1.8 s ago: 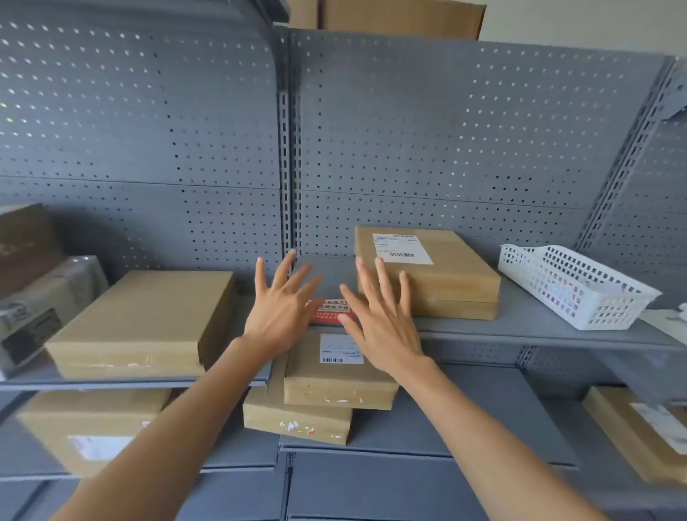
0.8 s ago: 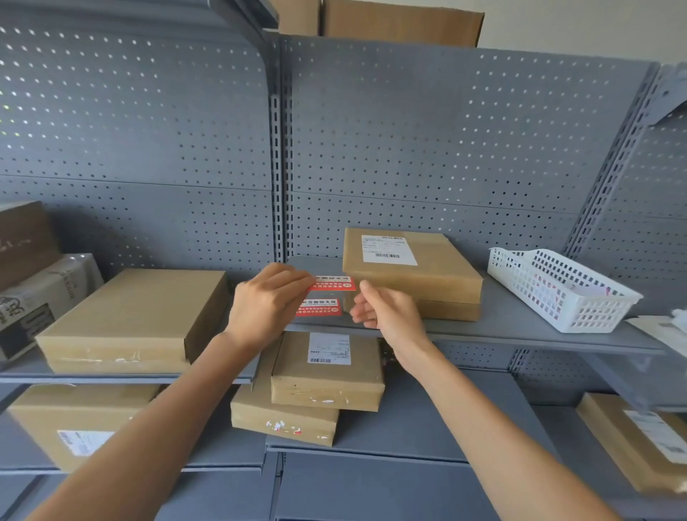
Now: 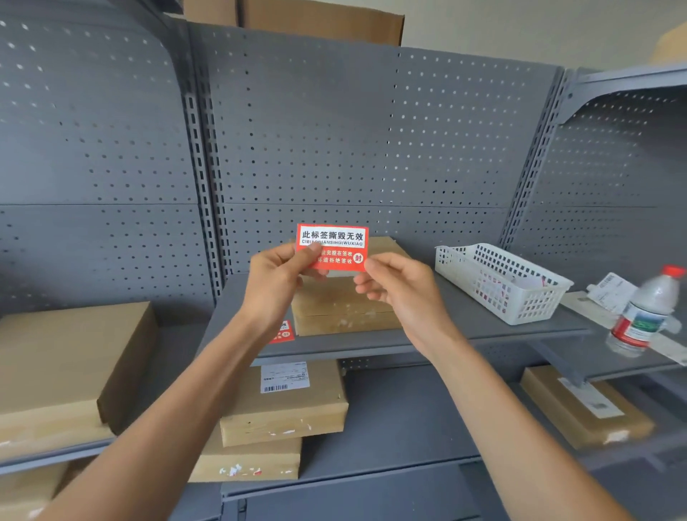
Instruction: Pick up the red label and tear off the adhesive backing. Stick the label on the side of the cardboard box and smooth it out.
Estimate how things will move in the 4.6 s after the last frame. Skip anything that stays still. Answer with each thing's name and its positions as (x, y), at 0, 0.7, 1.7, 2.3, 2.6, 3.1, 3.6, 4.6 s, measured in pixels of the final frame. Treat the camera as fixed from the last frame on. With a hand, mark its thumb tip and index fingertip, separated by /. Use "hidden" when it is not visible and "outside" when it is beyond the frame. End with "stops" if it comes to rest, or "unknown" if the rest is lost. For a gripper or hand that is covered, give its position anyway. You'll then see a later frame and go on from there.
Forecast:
red and white label: (333, 248) (344, 233) (383, 243) (381, 251) (375, 246) (342, 227) (323, 230) (333, 249)
white red-edged backing paper: hidden hidden hidden hidden (384, 240) (382, 232) (389, 232) (436, 189)
left hand: (314, 241)/(326, 260) (329, 232)/(336, 246) (374, 243)/(387, 250) (372, 251)/(377, 262) (358, 244)/(371, 255) (309, 233)/(322, 243) (284, 233)/(298, 244) (299, 237)/(306, 248)
right hand: (369, 263)/(359, 268) (379, 252)/(372, 256) (385, 244)/(381, 252) (384, 254)/(385, 263) (392, 251)/(393, 256) (407, 248)/(404, 251) (423, 241)/(415, 243) (469, 201)/(460, 201)

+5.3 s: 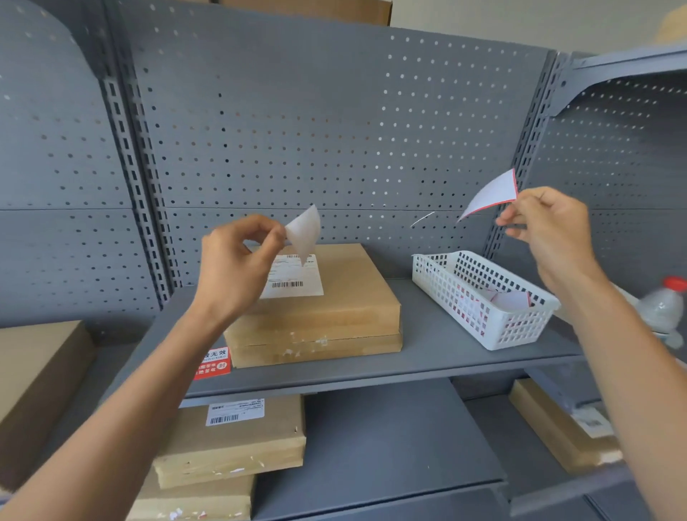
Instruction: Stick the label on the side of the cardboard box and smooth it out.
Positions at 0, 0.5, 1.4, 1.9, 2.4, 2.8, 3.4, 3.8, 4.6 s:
red and white label: (304, 232) (410, 239) (447, 261) (414, 259) (338, 264) (308, 273) (323, 341) (318, 343) (314, 339)
white red-edged backing paper: (493, 193) (509, 241) (505, 301) stops
left hand: (277, 229)/(286, 243) (385, 231)/(393, 245) (427, 253)/(431, 268) (405, 268)/(393, 278) (310, 259)/(299, 255) (267, 267)/(275, 277) (288, 343)/(287, 352) (285, 342)/(286, 348) (285, 332)/(281, 350)
right hand: (519, 208)/(509, 205) (531, 255)/(521, 255) (514, 268)/(511, 281) (422, 263)/(418, 274) (376, 270)/(371, 279) (349, 278)/(346, 290) (354, 346)/(356, 358) (347, 344)/(350, 357) (343, 338)/(351, 357)

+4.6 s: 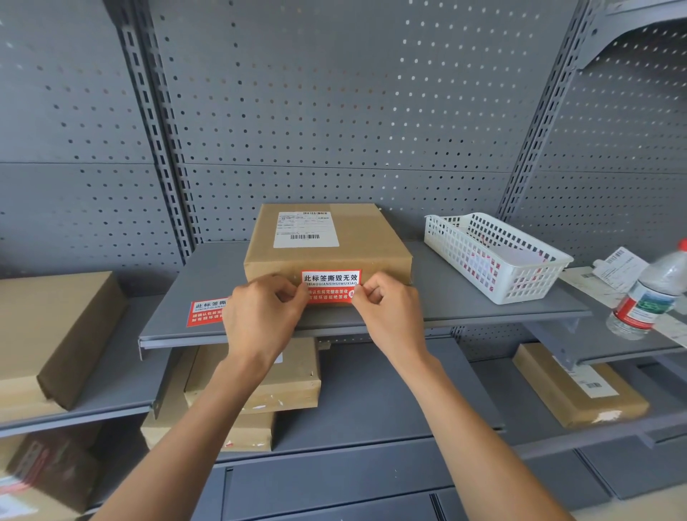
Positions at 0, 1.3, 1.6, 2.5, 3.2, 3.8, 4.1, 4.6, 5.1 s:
red and white label: (331, 287) (329, 258) (331, 254) (330, 226) (326, 226) (328, 226) (325, 226) stops
cardboard box with shipping label: (328, 254) (329, 249) (331, 248) (330, 227) (325, 227) stops
left hand: (304, 279)/(300, 296) (315, 231)/(294, 215) (299, 223)/(287, 195) (299, 210)/(286, 163) (304, 224)/(299, 183) (320, 243)/(300, 187) (301, 239)/(297, 185) (290, 201)/(287, 178) (294, 237)/(290, 189)
right hand: (358, 287)/(365, 304) (342, 231)/(377, 214) (361, 225)/(377, 210) (363, 207)/(380, 175) (339, 226)/(372, 177) (327, 242)/(368, 177) (349, 236)/(369, 179) (354, 202)/(372, 177) (347, 248)/(358, 185)

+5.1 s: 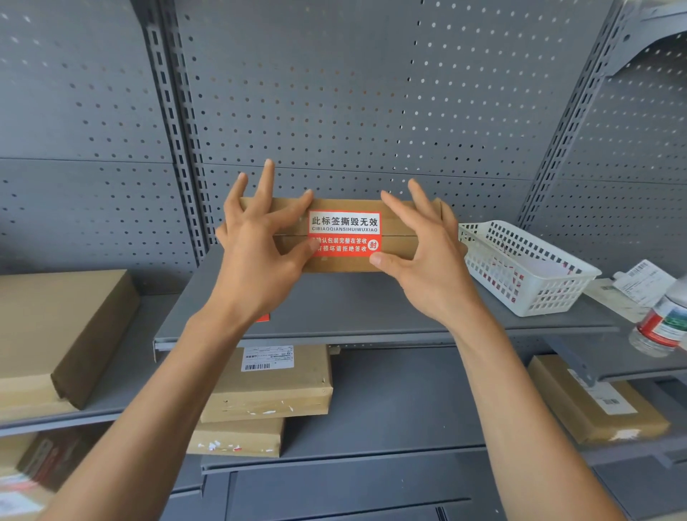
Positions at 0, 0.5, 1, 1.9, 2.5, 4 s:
red and white label: (345, 234) (347, 232) (347, 235) (346, 245) (344, 251) (337, 278)
cardboard box with shipping label: (345, 235) (346, 233) (347, 236) (346, 246) (343, 247) (334, 250)
left hand: (315, 242)/(313, 193) (306, 233)/(307, 194) (311, 213)/(312, 196) (323, 242)/(315, 205) (304, 247)/(318, 211) (292, 289)/(312, 249)
right hand: (369, 255)/(383, 190) (380, 243)/(390, 191) (385, 215)/(390, 197) (356, 237)/(376, 202) (364, 244)/(374, 210) (385, 289)/(364, 241)

